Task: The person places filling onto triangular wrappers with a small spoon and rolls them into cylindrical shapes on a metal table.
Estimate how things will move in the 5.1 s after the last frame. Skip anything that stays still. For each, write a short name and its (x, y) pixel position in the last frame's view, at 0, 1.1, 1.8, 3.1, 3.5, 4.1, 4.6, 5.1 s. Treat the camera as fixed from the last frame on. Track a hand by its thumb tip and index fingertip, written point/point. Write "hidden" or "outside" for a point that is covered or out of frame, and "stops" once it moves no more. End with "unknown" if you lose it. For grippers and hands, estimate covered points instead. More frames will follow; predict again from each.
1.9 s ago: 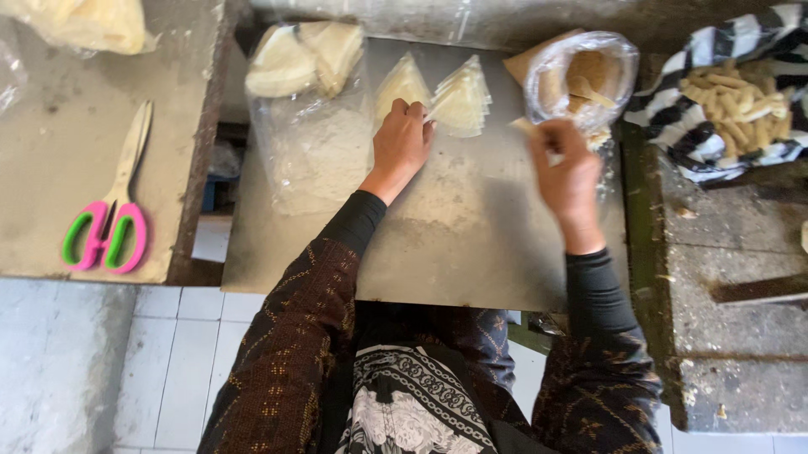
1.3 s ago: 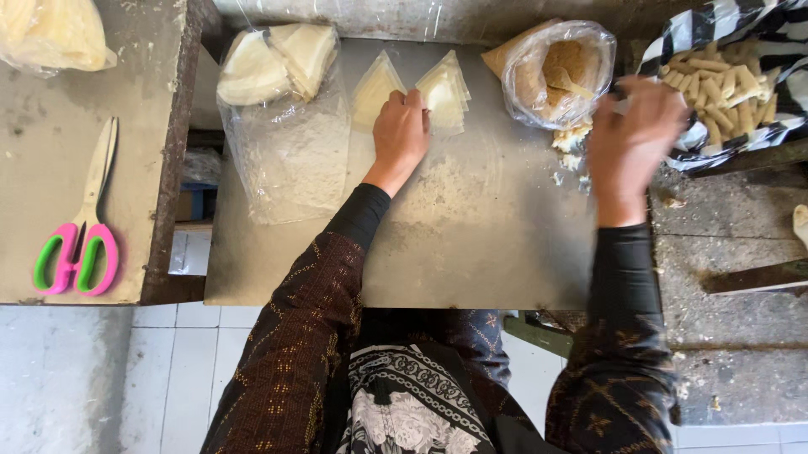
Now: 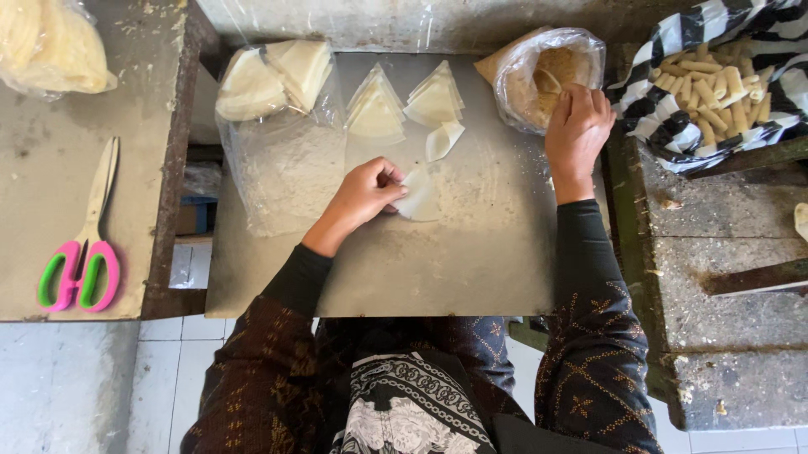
small wooden spoon: (550, 84) (518, 139) (420, 225) (553, 91) (526, 94) stops
triangular pastry wrapper: (418, 194) (410, 225) stops
left hand: (405, 190)/(399, 181) (393, 220)/(383, 210) (388, 223)/(383, 211) (390, 214)/(387, 208) (393, 228)/(393, 218) (396, 235)/(392, 220) (398, 237)/(395, 223) (402, 248)/(400, 232)
right hand: (566, 94)/(566, 90) (552, 153)/(544, 147) (451, 227)/(447, 221) (575, 105)/(581, 81) (447, 243)/(441, 226) (431, 241)/(419, 232) (415, 239)/(412, 228) (414, 251)/(409, 235)

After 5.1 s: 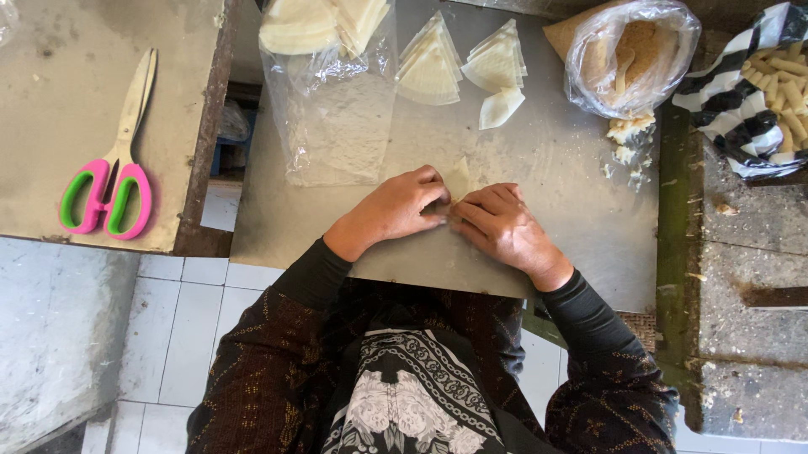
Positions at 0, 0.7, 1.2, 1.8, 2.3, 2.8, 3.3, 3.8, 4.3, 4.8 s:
triangular pastry wrapper: (453, 199) (453, 195) (450, 197) (450, 192) (450, 188) (452, 180) (455, 155) (463, 145) hidden hidden
left hand: (442, 220)/(443, 203) (444, 210)/(445, 201) (445, 194)/(438, 182) (445, 194)/(439, 186) (445, 186)/(436, 178) (448, 177)/(438, 172) (454, 137)/(453, 130) (451, 140)/(445, 136) stops
right hand: (458, 226)/(457, 209) (460, 206)/(463, 198) (456, 209)/(457, 198) (455, 201)/(457, 194) (457, 196)/(460, 190) (465, 193)/(461, 181) (449, 166)/(467, 123) (463, 159)/(464, 135) (625, 118)/(622, 116) (612, 119)/(634, 104)

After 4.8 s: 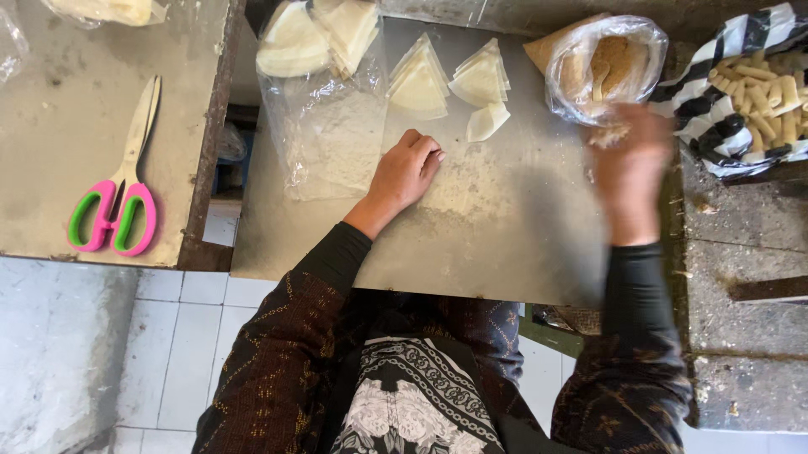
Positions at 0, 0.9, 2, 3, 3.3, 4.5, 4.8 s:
triangular pastry wrapper: (486, 122) (457, 166) (427, 157) (425, 157) (429, 154) (467, 168) (459, 172)
left hand: (441, 155)/(434, 154) (454, 163)/(448, 156) (420, 143)/(414, 142) (415, 142)/(405, 139) (415, 141)/(405, 139) (446, 162)/(450, 161) (437, 168)/(439, 168)
right hand: (592, 128)/(610, 113) (467, 168)/(464, 159) (518, 131)/(513, 130) (474, 175)/(453, 164) (486, 168)/(464, 156) (500, 152)/(497, 140) (471, 194)/(464, 176)

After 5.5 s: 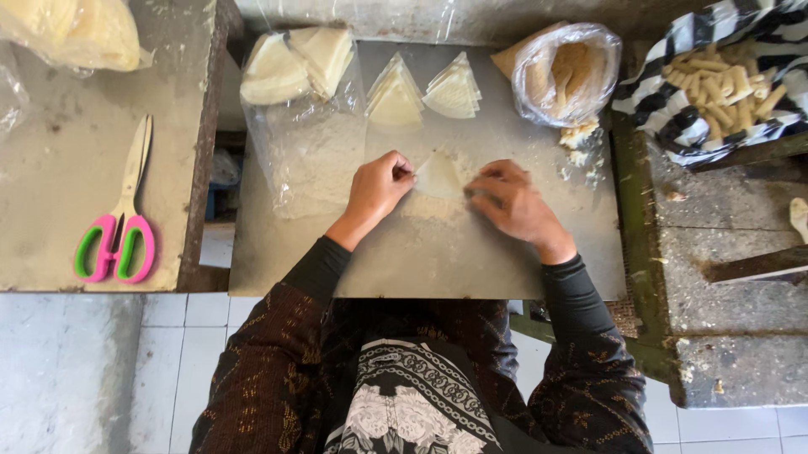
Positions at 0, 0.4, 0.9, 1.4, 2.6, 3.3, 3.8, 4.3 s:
small wooden spoon: (562, 84) (562, 84) (570, 68) (573, 84) (446, 184) (442, 182) (518, 131) (548, 82)
right hand: (476, 200)/(470, 184) (551, 111)/(567, 93) (580, 89)/(588, 87) (598, 90)/(594, 94) (480, 191)/(475, 185) (479, 190)/(474, 184) (555, 150)/(549, 152) (542, 129)/(571, 109)

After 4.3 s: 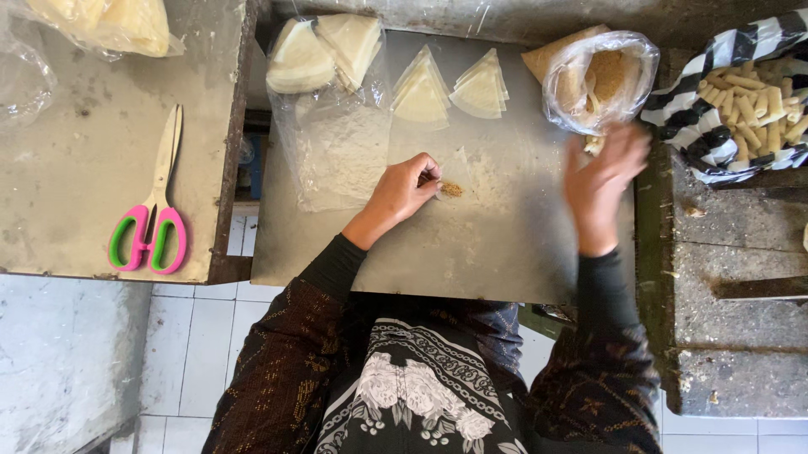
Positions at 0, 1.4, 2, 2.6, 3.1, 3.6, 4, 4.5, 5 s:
left hand: (440, 183)/(433, 174) (439, 188)/(439, 178) (443, 193)/(441, 180) (443, 193)/(444, 184) (444, 201)/(443, 185) (443, 200)/(444, 186) (448, 193)/(445, 185) (445, 202)/(441, 191) (448, 191)/(442, 183)
right hand: (574, 136)/(607, 119) (478, 201)/(471, 190) (462, 190)/(461, 181) (460, 196)/(460, 184) (462, 195)/(457, 188) (459, 188)/(458, 182) stops

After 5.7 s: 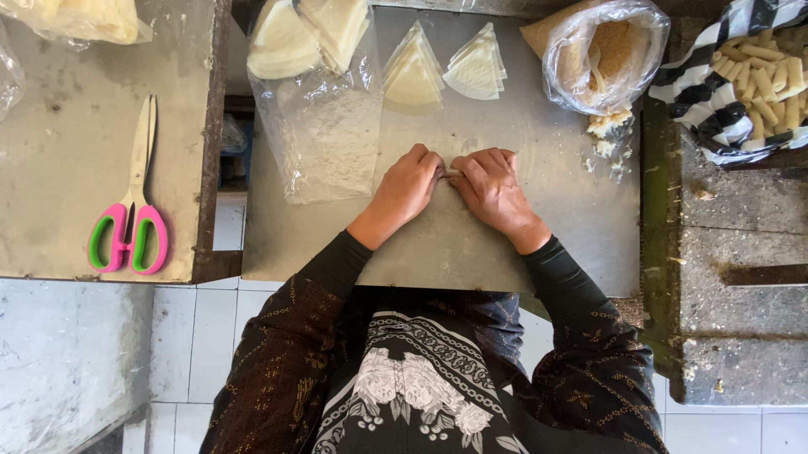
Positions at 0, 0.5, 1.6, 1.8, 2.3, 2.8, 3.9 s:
triangular pastry wrapper: (449, 173) (446, 168) (448, 156) (446, 153) hidden hidden hidden
left hand: (439, 174)/(437, 168) (438, 168)/(437, 165) (411, 135)/(409, 129) (395, 114)/(388, 104) (397, 104)/(384, 94) (388, 103)/(380, 100) (372, 103)/(375, 95)
right hand: (454, 177)/(457, 168) (453, 172)/(455, 162) (449, 165)/(452, 143) (453, 157)/(454, 148) (751, 80)/(735, 103) (568, 95)/(571, 89) (433, 86)/(432, 85)

